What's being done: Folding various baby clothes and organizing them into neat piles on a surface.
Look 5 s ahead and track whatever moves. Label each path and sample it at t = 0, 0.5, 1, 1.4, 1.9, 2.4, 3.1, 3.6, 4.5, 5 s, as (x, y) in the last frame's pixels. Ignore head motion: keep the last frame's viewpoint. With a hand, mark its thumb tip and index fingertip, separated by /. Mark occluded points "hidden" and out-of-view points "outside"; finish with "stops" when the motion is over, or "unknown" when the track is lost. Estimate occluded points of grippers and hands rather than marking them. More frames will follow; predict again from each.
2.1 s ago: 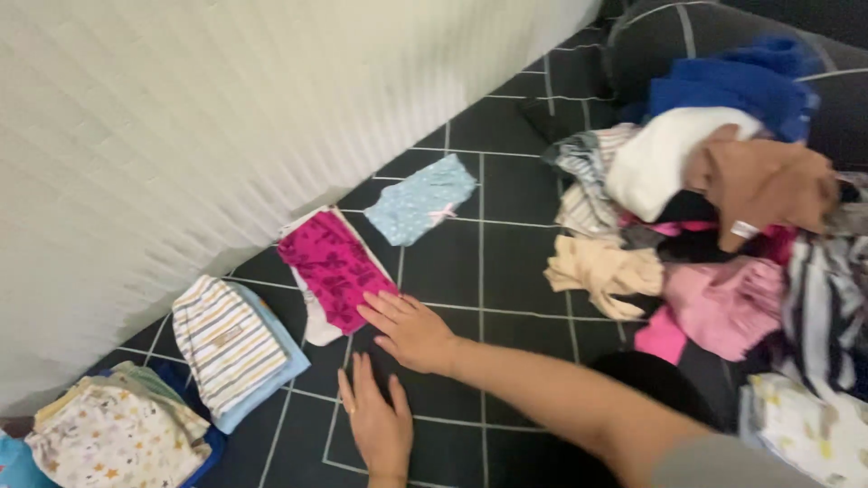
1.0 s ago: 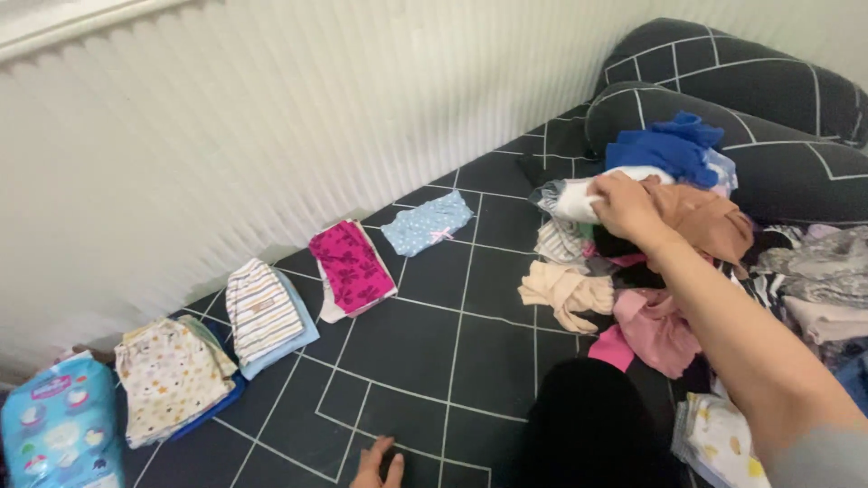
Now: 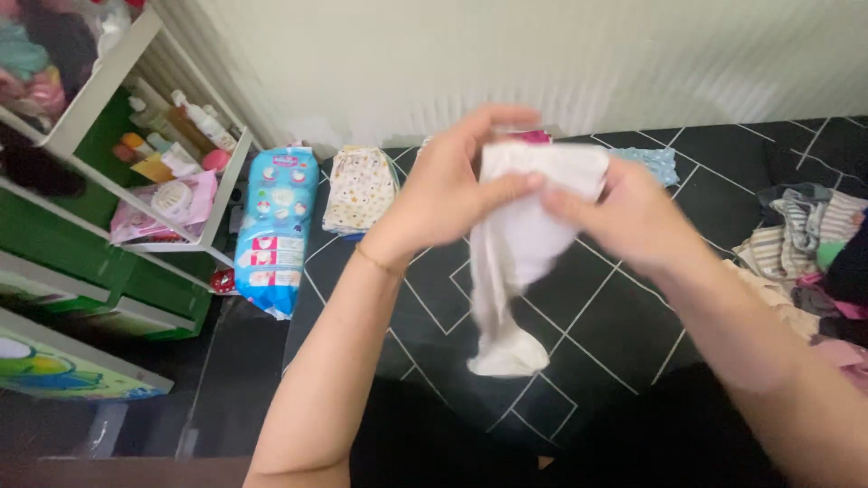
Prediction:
white baby tights: (522, 230) (568, 116) (589, 170) (511, 282) (539, 269) (549, 272) (586, 262) (602, 239) (635, 215) (649, 214)
light blue polka-dot garment with bow: (648, 164) (648, 164) (648, 164) (648, 164) (648, 164) (648, 164) (648, 164) (648, 164) (609, 164) (616, 151)
left hand: (539, 194)/(541, 132) (543, 233)/(516, 187) (467, 310)/(477, 298) (386, 313)/(380, 311) (475, 275)/(471, 268) (461, 296)/(438, 271) (565, 280)/(575, 254) (564, 273)/(557, 241) (552, 278)/(555, 260) (549, 282)/(555, 263)

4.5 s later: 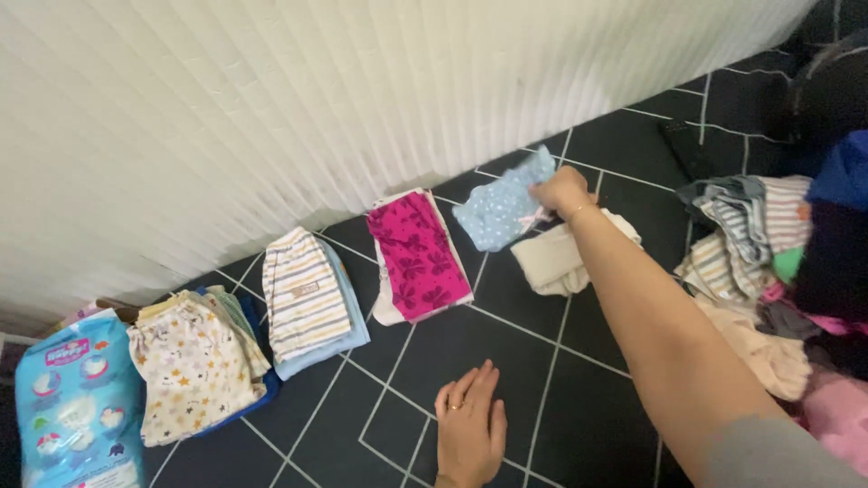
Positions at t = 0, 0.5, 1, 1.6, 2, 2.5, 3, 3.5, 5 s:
white baby tights: (556, 258) (572, 257) (575, 285) stops
royal blue baby tights: (844, 169) (844, 169) (844, 169) outside outside outside outside outside outside
left hand: (497, 405)/(491, 373) (496, 411)/(492, 379) (494, 417)/(490, 388) (463, 469)/(502, 464) outside outside outside outside (398, 450)/(387, 409)
right hand: (530, 194)/(551, 199) (546, 230)/(585, 204) (817, 232)/outside outside outside/(536, 456) outside (489, 486)/(488, 372) (310, 452)/(314, 321) outside

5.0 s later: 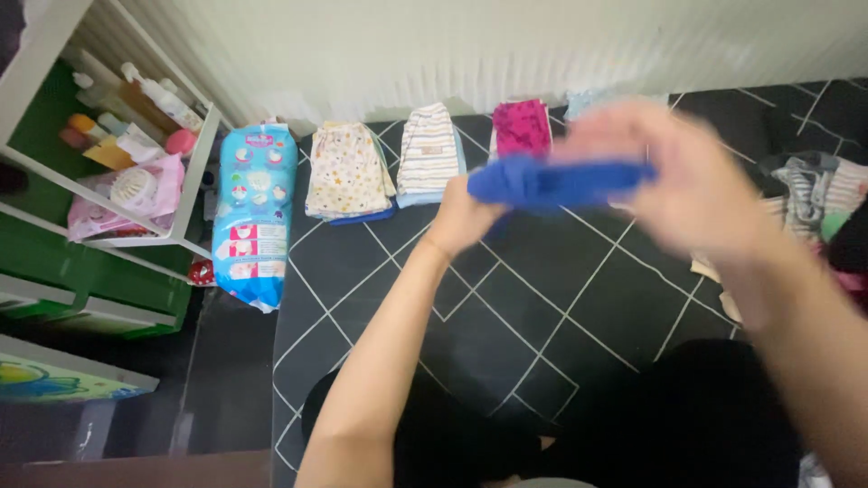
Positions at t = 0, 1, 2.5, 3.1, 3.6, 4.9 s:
royal blue baby tights: (556, 183) (476, 280) (642, 157) (651, 171) stops
plain black baby leggings: hidden hidden outside outside (774, 221) (554, 136)
left hand: (515, 204)/(515, 180) (496, 316)/(472, 314) (629, 177)/(628, 143) (521, 296)/(517, 281) (654, 249)/(618, 163) (451, 195)/(451, 179)
right hand: (578, 200)/(560, 155) (459, 250)/(490, 235) (673, 147)/(697, 120) outside outside (629, 126)/(606, 97)

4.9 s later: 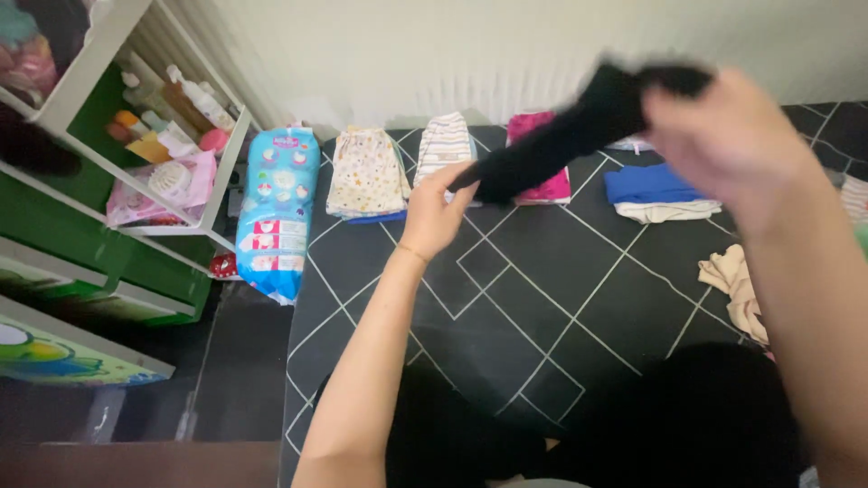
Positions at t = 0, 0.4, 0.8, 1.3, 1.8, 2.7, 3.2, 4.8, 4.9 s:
plain black baby leggings: (570, 133) (503, 304) (493, 267) (492, 256) (491, 255) (539, 137) (539, 129) (544, 152) (544, 152)
black patterned baby leggings: hidden hidden hidden hidden hidden hidden outside outside (801, 238)
left hand: (474, 184)/(474, 170) (453, 303)/(477, 293) (473, 356)/(488, 322) (480, 310)/(462, 297) (468, 291)/(491, 303) (526, 119)/(526, 111) (563, 139)/(559, 114) (559, 342)/(565, 321) (563, 330)/(565, 308)
right hand: (638, 120)/(618, 95) (581, 409)/(531, 397) (519, 279)/(509, 266) (472, 270)/(481, 236) (495, 286)/(495, 278) (551, 183)/(556, 179) (546, 185)/(547, 186) outside outside

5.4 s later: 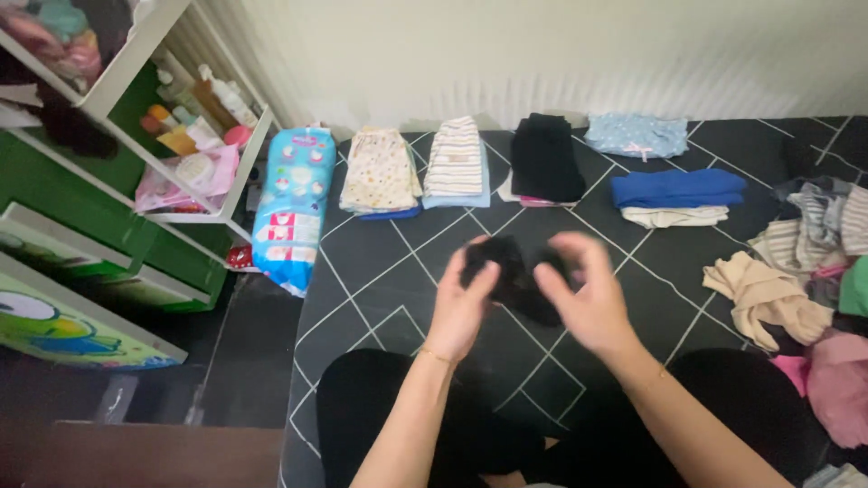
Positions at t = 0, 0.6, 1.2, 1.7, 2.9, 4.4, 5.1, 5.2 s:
black patterned baby leggings: (518, 278) (521, 280) (524, 243) (526, 167) (541, 190) (501, 251) (512, 255) (510, 255)
left hand: (486, 263)/(481, 239) (499, 248)/(488, 208) (461, 223)/(470, 195) (455, 134)/(435, 111) (540, 179)/(532, 119) (476, 265)/(483, 271) (484, 283)/(485, 283) (482, 281)/(484, 282)
right hand: (540, 276)/(556, 243) (541, 264)/(545, 240) (580, 215)/(582, 187) (612, 120)/(621, 104) (565, 125)/(559, 107) (489, 258)/(488, 228) (521, 309)/(525, 287) (526, 296)/(530, 281)

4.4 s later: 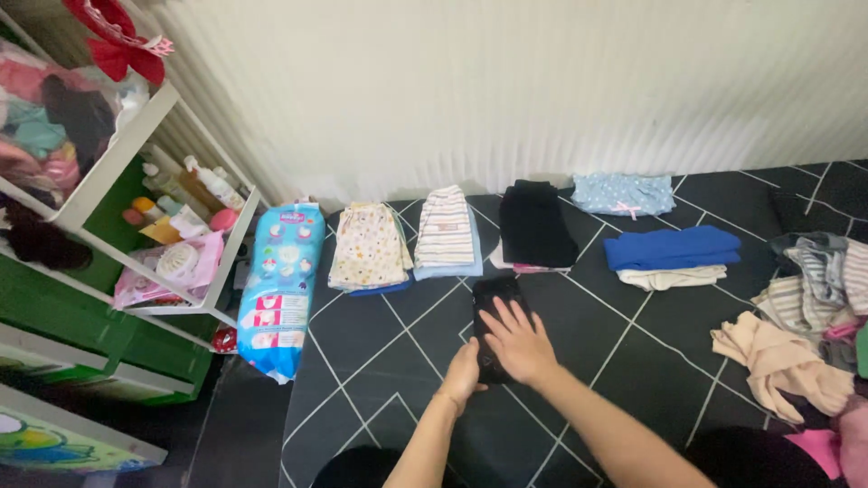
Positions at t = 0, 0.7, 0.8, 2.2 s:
black patterned baby leggings: (499, 323) (510, 326) (509, 326) (532, 224)
left hand: (474, 339)/(483, 343) (484, 357)/(486, 355) (482, 355)/(484, 355) (519, 310)/(518, 276)
right hand: (487, 333)/(484, 302) (525, 388)/(527, 362) (529, 373)/(531, 355) (554, 290)/(547, 268)

